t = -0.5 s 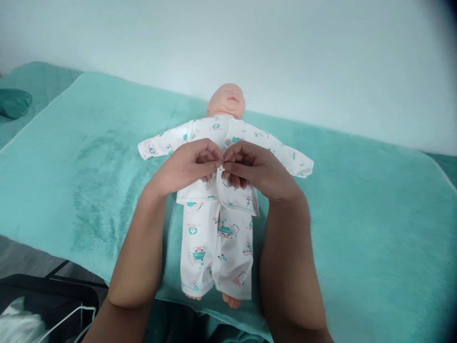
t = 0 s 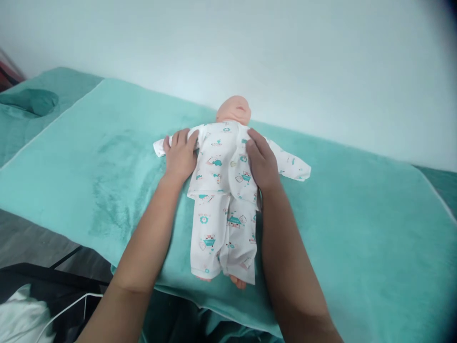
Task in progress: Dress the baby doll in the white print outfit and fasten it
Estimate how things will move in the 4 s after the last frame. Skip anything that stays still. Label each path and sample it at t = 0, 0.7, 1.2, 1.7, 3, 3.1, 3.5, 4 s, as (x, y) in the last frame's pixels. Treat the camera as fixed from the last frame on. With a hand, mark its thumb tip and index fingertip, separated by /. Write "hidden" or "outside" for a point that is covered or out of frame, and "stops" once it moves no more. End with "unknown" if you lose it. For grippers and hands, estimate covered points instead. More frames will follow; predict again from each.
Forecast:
white printed baby pants: (224, 236) (224, 236) (224, 236) (223, 235) (217, 226) (216, 229) (220, 228) (220, 228)
left hand: (190, 149)/(200, 132) (155, 137)/(159, 126) (161, 158)/(165, 140) (189, 209)/(196, 202) (187, 261)/(189, 246) (184, 264)/(189, 252) (165, 241)/(164, 227) (206, 185)/(200, 166)
right hand: (249, 140)/(246, 131) (301, 167)/(304, 163) (286, 172)/(296, 163) (257, 208)/(258, 206) (221, 271)/(232, 269) (226, 275)/(232, 280) (268, 266)/(262, 269) (256, 187)/(253, 184)

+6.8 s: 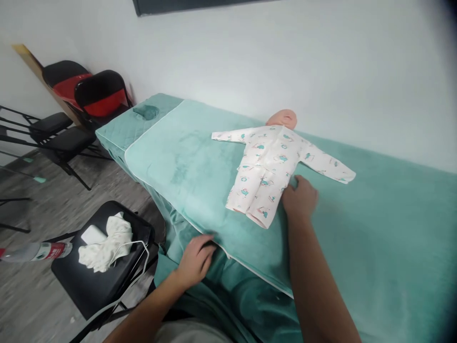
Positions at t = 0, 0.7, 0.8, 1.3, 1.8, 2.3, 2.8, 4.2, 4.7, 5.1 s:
crumpled cream baby clothes bundle: (107, 244) (110, 240) (110, 240) (135, 253) (188, 282) (223, 239) (415, 199) (372, 216) stops
left hand: (210, 253)/(216, 248) (123, 245)/(118, 235) (126, 244)/(122, 234) unknown
right hand: (290, 187)/(294, 175) (289, 187)/(292, 176) (289, 187)/(292, 176) (303, 188)/(304, 179) (219, 300)/(217, 252) (219, 247)/(228, 223) (370, 217)/(427, 204) outside unknown

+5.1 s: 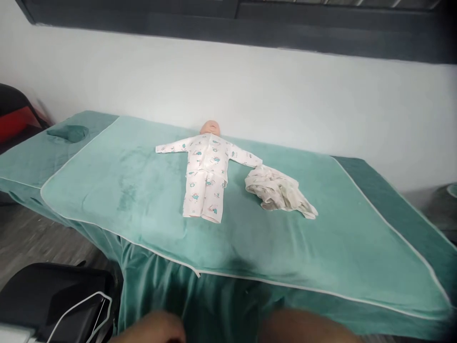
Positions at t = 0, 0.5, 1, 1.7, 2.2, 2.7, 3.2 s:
left hand: (190, 326)/(188, 337) (206, 139)/(210, 135) (207, 140)/(213, 136) (208, 141)/(215, 138) (206, 145)/(211, 143) (209, 145)/(212, 145) (210, 146)/(212, 145)

